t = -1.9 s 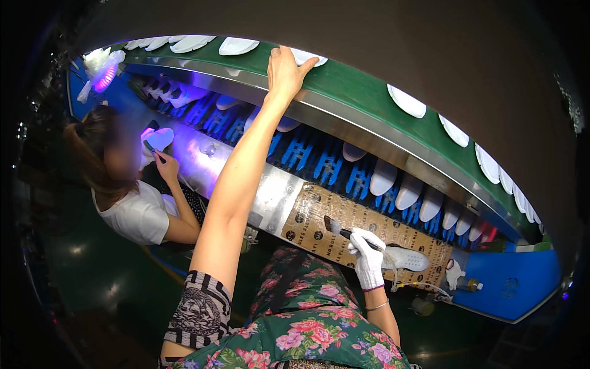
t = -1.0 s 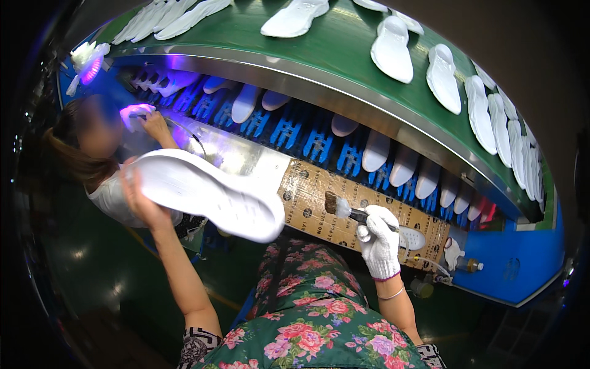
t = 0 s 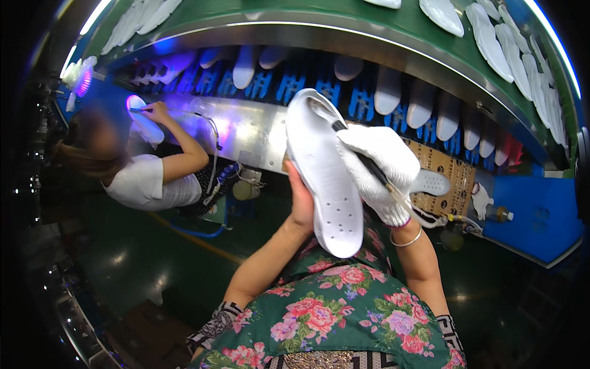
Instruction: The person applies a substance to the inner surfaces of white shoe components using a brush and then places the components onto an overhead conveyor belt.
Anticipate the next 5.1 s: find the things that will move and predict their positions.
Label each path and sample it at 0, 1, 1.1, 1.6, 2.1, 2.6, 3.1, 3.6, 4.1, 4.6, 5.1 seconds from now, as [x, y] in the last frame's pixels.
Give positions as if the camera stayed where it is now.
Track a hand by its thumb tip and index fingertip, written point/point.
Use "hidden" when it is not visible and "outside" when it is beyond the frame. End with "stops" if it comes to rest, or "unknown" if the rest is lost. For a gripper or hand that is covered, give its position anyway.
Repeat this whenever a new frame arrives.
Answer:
black-handled glue brush with tube: [361, 155] [310, 171] [319, 170] [310, 182] [307, 202] [310, 195] [305, 212] [325, 203] [330, 189] [360, 180] [359, 183]
white shoe sole: [324, 173] [303, 155] [293, 153] [280, 144] [269, 134] [274, 128] [304, 129] [331, 153] [327, 139] [331, 177] [331, 164]
left hand: [278, 161]/[338, 151] [263, 146]/[311, 131] [254, 146]/[298, 128] [238, 145]/[314, 131] [223, 141]/[296, 129] [228, 123]/[299, 111] [258, 106]/[328, 118] [332, 121]/[339, 137] [311, 104]/[339, 123] [307, 156]/[336, 158] [287, 173]/[338, 145]
right hand: [348, 154]/[346, 137] [321, 191]/[314, 179] [324, 185]/[320, 173] [316, 206]/[307, 193] [312, 213]/[306, 201] [312, 207]/[307, 197] [310, 221]/[306, 212] [315, 210]/[311, 201] [338, 191]/[335, 185] [352, 185]/[348, 175] [364, 199]/[365, 182]

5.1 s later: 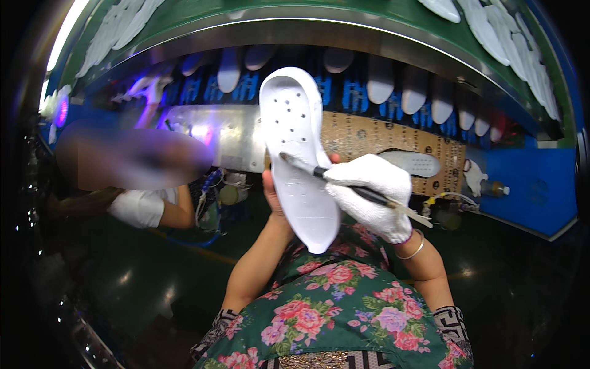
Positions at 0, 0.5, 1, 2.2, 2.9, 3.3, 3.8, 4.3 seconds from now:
black-handled glue brush with tube: [327, 175] [332, 138] [313, 157] [301, 191] [287, 227] [285, 214] [277, 216] [324, 139]
white shoe sole: [299, 159] [323, 158] [307, 141] [273, 127] [265, 149] [279, 141] [273, 141] [276, 134]
left hand: [256, 174]/[308, 138] [293, 175]/[332, 150] [279, 159]/[328, 137] [231, 145]/[298, 114] [219, 128]/[296, 114] [239, 110]/[312, 113] [238, 101]/[322, 111] [257, 125]/[304, 121]
right hand: [336, 192]/[333, 174] [331, 177]/[326, 144] [324, 171]/[322, 152] [306, 208]/[302, 197] [295, 237]/[289, 229] [296, 230]/[284, 222] [292, 225]/[283, 216] [328, 144]/[324, 131]

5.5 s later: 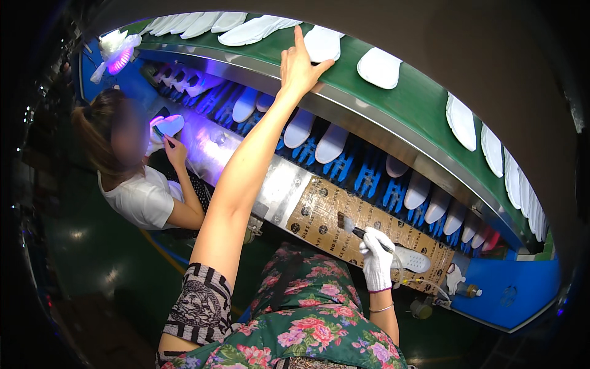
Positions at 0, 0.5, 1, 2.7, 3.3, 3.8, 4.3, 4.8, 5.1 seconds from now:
black-handled glue brush with tube: [362, 234] [362, 237] [386, 239] [352, 252] [332, 260] [335, 260] [327, 274] stops
white shoe sole: [322, 43] [331, 36] stops
white shoe sole: [251, 31] [247, 35] [238, 208] [328, 240] [320, 225] [305, 210] [329, 203] [356, 212] [360, 226]
left hand: [332, 64]/[294, 29] [239, 52]/[225, 44] [181, 163]/[175, 151] [295, 221]/[335, 218] [278, 210]/[336, 216] [263, 199]/[329, 204] [277, 178]/[344, 200] [327, 175]/[361, 196] [365, 197]/[366, 206]
right hand: [368, 236]/[369, 229] [369, 239]/[368, 233] [392, 243]/[395, 235] [351, 263]/[355, 255] [333, 276]/[332, 267] [331, 277]/[333, 271] [327, 284]/[327, 277] stops

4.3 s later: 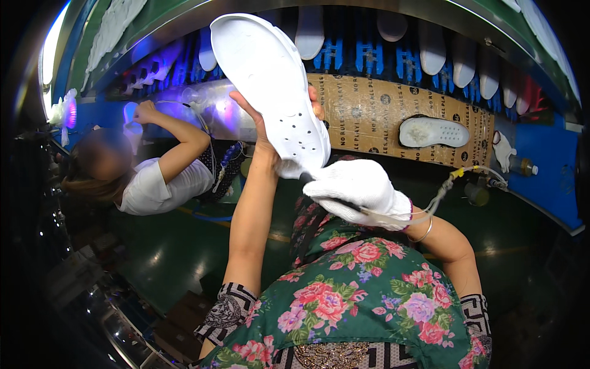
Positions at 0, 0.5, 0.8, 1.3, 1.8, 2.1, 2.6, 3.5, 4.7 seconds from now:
black-handled glue brush with tube: [313, 182] [314, 184] [320, 177] [339, 173] [376, 133] [367, 155] [378, 109] [360, 110] [332, 179]
white shoe sole: [274, 94] [317, 88] [341, 105] [336, 106] [334, 123] [330, 131] [350, 126] [334, 111] [299, 95]
left hand: [221, 99]/[308, 82] [265, 64]/[335, 70] [331, 68]/[354, 80] [321, 67]/[334, 81] [324, 121]/[344, 119] [279, 124]/[321, 110] [301, 135]/[354, 114] [295, 124]/[340, 98] [251, 114]/[325, 71]
right hand: [322, 194]/[311, 187] [324, 193]/[317, 186] [327, 189]/[319, 182] [343, 176]/[337, 167] [368, 141]/[362, 129] [363, 168]/[359, 154] [384, 133]/[381, 113] [362, 132]/[363, 112] [340, 190]/[333, 181]

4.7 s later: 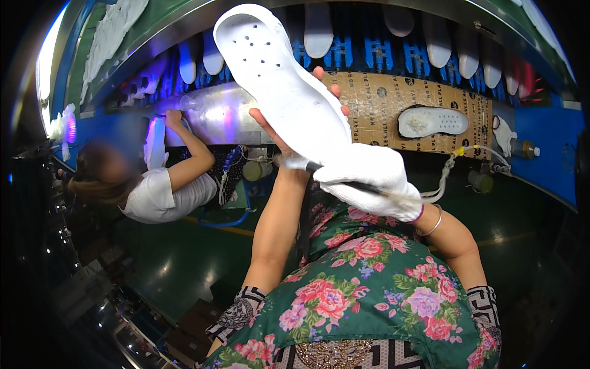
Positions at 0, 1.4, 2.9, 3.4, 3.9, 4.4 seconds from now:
black-handled glue brush with tube: [323, 170] [319, 172] [343, 113] [341, 113] [353, 119] [359, 102]
white shoe sole: [286, 90] [309, 87] outside outside stops
white shoe sole: [136, 4] [136, 4] [136, 4] [136, 4] [131, 22] [195, 155]
left hand: [241, 114]/[310, 66] [252, 72]/[338, 55] [164, 17]/outside outside [148, 40]/[138, 41] [143, 154]/[145, 142]
right hand: [331, 180]/[324, 171] [328, 185]/[321, 176] [352, 113]/[349, 105] [347, 112]/[345, 105] [359, 117]/[358, 110] [368, 100]/[365, 91]

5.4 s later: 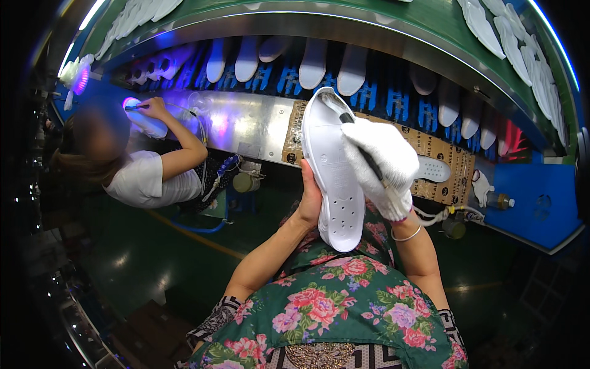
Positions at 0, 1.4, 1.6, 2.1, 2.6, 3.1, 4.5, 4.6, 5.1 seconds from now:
black-handled glue brush with tube: [355, 131] [308, 177] [296, 188] [314, 176] [304, 196] [305, 203] [357, 175] [350, 180] [361, 155]
white shoe sole: [333, 170] [269, 139] [270, 127] [269, 124] [295, 114] [334, 135] [330, 164] [331, 160] [328, 140]
left hand: [290, 158]/[349, 152] [228, 147]/[310, 138] [225, 140]/[303, 127] [217, 127]/[295, 117] [242, 100]/[316, 102] [312, 102]/[341, 130] [300, 148]/[323, 142] [284, 145]/[314, 137] [277, 151]/[327, 125]
right hand: [349, 150]/[347, 134] [315, 195]/[308, 187] [305, 208]/[298, 198] [314, 197]/[309, 188] [309, 211]/[300, 203] [312, 216]/[302, 208] [348, 181]/[347, 171] [345, 190]/[343, 179] [362, 172]/[364, 158]

